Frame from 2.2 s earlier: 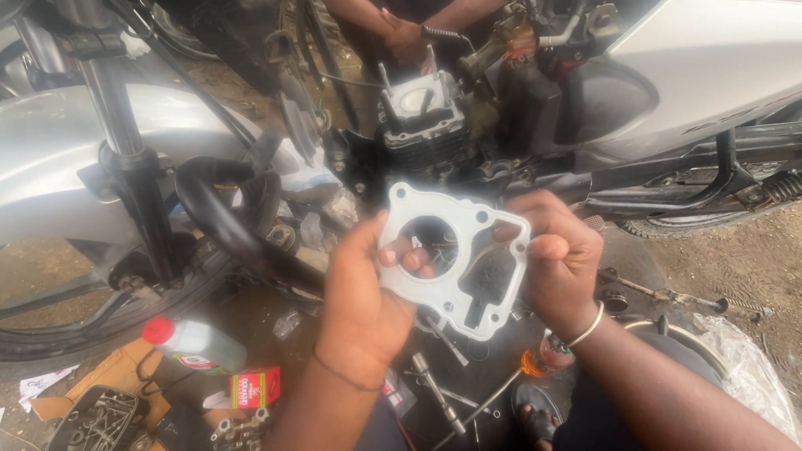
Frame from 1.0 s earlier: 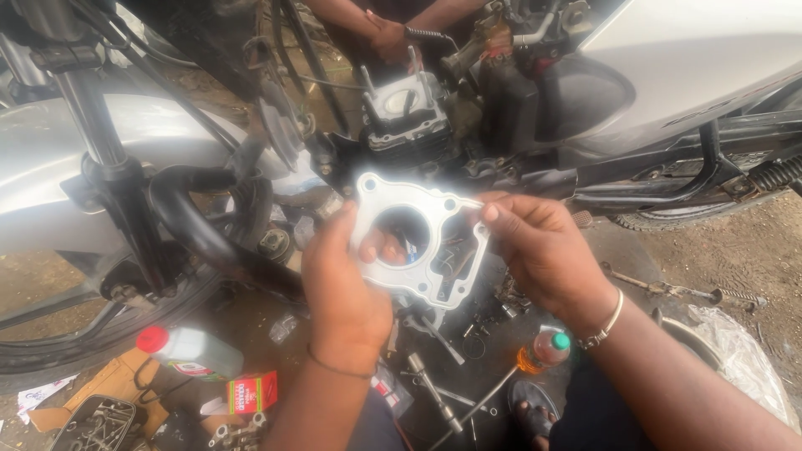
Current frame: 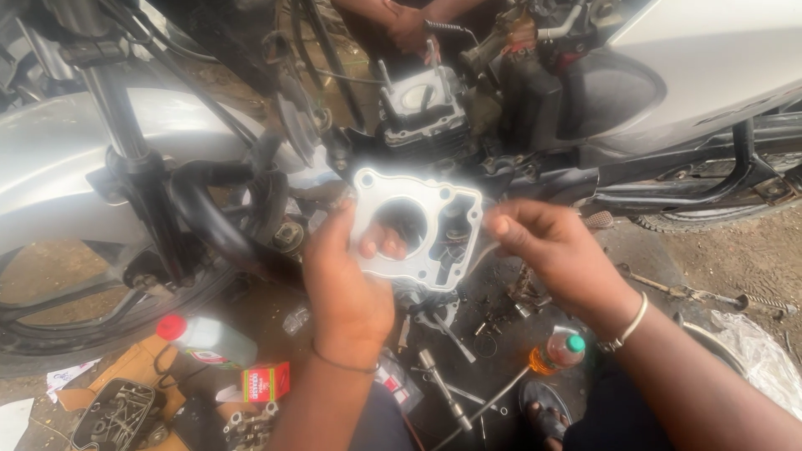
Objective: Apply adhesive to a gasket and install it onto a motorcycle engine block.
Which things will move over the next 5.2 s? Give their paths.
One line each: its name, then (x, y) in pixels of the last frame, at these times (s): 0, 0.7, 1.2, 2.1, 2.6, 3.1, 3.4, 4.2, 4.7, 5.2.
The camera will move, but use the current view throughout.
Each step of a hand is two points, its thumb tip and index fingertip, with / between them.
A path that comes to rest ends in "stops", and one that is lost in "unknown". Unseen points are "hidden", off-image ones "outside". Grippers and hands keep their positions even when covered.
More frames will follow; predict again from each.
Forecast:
silver metal cylinder head gasket: (416, 231) (415, 225) (410, 222) (470, 291) (448, 274) (459, 248) (456, 243) (442, 245) (451, 250) (453, 252)
left hand: (346, 205)/(363, 213) (337, 204)/(356, 199) (337, 212)/(354, 208) (437, 248)/(460, 258) (406, 229)/(432, 241) (408, 219)/(440, 231) (403, 219)/(434, 224) (376, 224)/(404, 222) (400, 228)/(432, 231) (403, 229)/(432, 233)
right hand: (493, 231)/(480, 235) (455, 268)/(445, 271) (443, 324)/(444, 327) (498, 267)/(496, 282) (498, 261)/(488, 271) (496, 230)/(484, 234) (484, 234)/(465, 235) (453, 320)/(452, 322) (490, 222)/(480, 227) (480, 253)/(475, 254)

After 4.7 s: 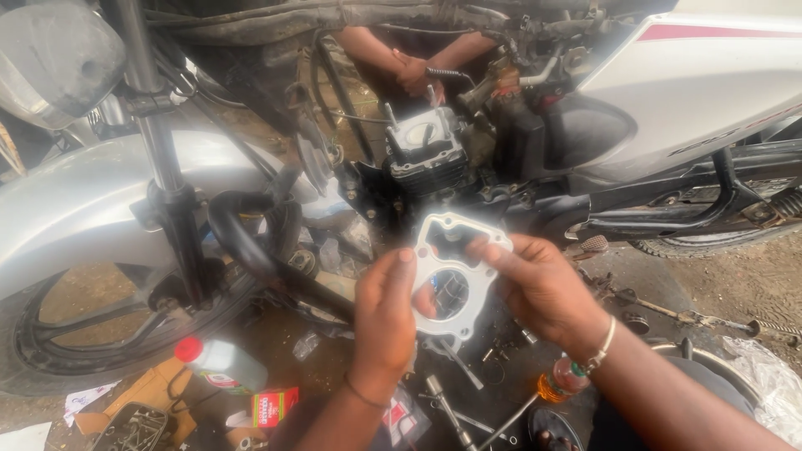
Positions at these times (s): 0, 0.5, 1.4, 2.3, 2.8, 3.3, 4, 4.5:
silver metal cylinder head gasket: (454, 276) (455, 277) (443, 262) (453, 288) (462, 302) (471, 328) (446, 392) (460, 316)
left hand: (406, 254)/(436, 257) (409, 256)/(436, 259) (391, 247)/(410, 240) (398, 247)/(433, 260) (430, 262)/(450, 285) (441, 276)/(456, 300) (461, 340)/(465, 354) (431, 280)/(453, 292)
right hand: (490, 249)/(481, 254) (482, 278)/(477, 280) (460, 284)/(450, 288) (512, 298)/(505, 290) (526, 258)/(504, 254) (524, 276)/(500, 253) (509, 443)/(472, 430) (551, 318)/(536, 286)

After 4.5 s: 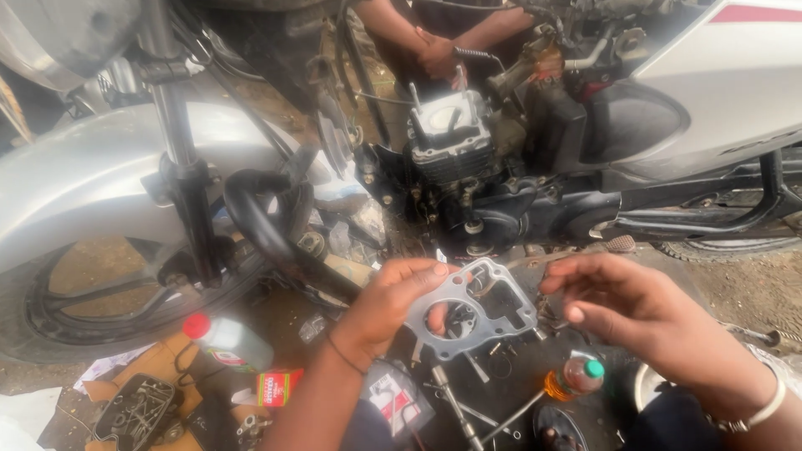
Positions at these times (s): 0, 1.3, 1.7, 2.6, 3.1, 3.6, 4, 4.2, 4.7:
silver metal cylinder head gasket: (472, 308) (478, 333) (463, 362) (502, 232) (437, 94) (436, 103) (438, 105) (437, 107) (444, 111)
left hand: (444, 270)/(466, 283) (459, 276)/(468, 302) (476, 307)/(476, 339) (429, 232)/(439, 232) (447, 228)/(447, 223) (453, 231)/(453, 224) stops
right hand: (568, 315)/(552, 281) (550, 316)/(527, 275) (555, 414)/(485, 402) (538, 299)/(494, 227) (454, 129)/(429, 83) (451, 140)/(434, 104) (452, 141)/(437, 108) (450, 140)/(432, 103) (459, 139)/(431, 98)

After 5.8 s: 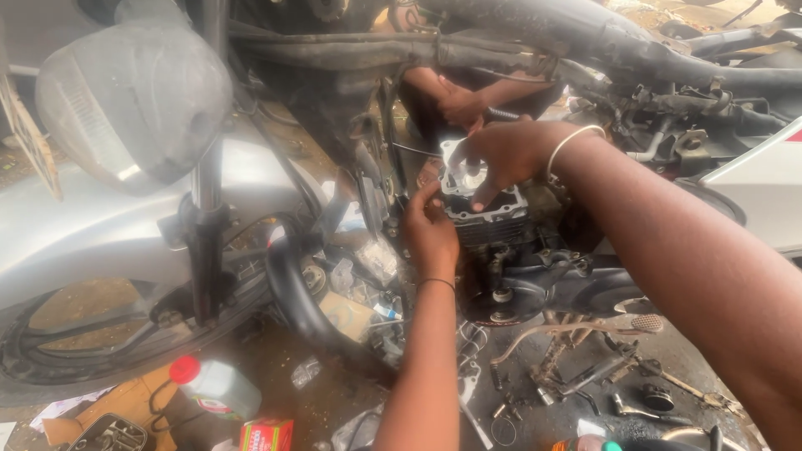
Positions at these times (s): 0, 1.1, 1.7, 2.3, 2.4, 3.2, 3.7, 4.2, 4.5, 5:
left hand: (435, 203)/(437, 188) (458, 201)/(413, 167) (459, 201)/(415, 162) (458, 201)/(418, 164) (458, 202)/(421, 163) (454, 204)/(434, 165) (455, 200)/(455, 179) stops
right hand: (478, 210)/(458, 170) (489, 188)/(450, 133) (493, 176)/(483, 125) (486, 175)/(470, 127) (488, 178)/(476, 124) (486, 180)/(461, 150) (482, 178)/(467, 171) (477, 182)/(472, 182) (477, 181)/(479, 176) (479, 176)/(478, 165)

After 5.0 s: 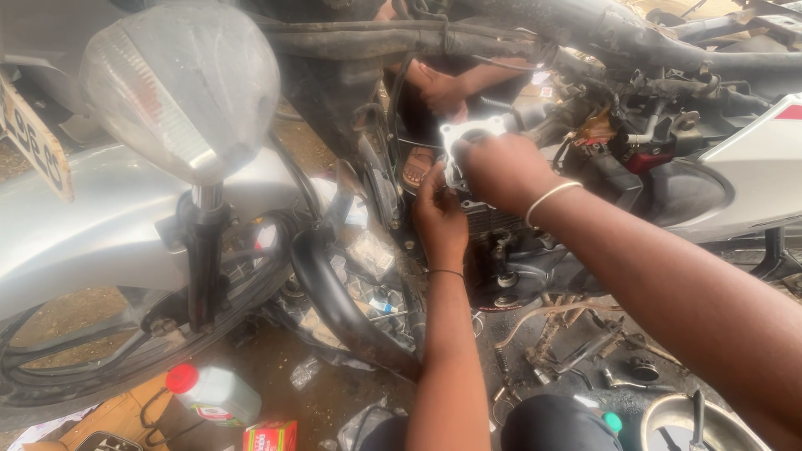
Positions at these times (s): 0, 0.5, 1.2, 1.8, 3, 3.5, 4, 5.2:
silver metal cylinder head gasket: (469, 150) (466, 146) (469, 142) (474, 157) (472, 151) (480, 167) (459, 155) (460, 160)
left hand: (448, 191)/(442, 165) (447, 193)/(438, 157) (447, 155)/(446, 153) (438, 152)/(440, 160) (435, 147)/(440, 150) (448, 146)/(443, 135) (421, 122)/(429, 114) (430, 118)/(433, 122)
right hand: (472, 165)/(470, 155) (479, 168)/(459, 152) (494, 149)/(468, 132) (482, 120)/(474, 93) (499, 119)/(499, 124) (466, 124)/(460, 100) (486, 110)/(478, 118) (467, 112)/(491, 104)

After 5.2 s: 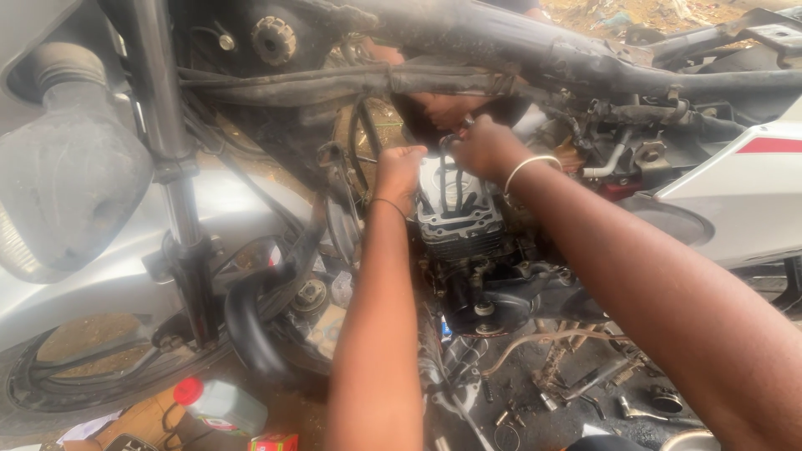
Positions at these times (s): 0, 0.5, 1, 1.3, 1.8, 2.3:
silver metal cylinder head gasket: (451, 189) (454, 186) (453, 191) (453, 196) (456, 209) (452, 202)
left hand: (423, 150)/(426, 153) (416, 156)/(417, 171) (416, 163)/(420, 167) (417, 169)/(420, 171) (417, 175)/(420, 167) (428, 167)/(420, 156)
right hand: (451, 145)/(477, 136) (451, 138)/(471, 161) (450, 141)/(469, 162) (455, 156)/(464, 159) (429, 157)/(425, 154) (430, 157)/(422, 139)

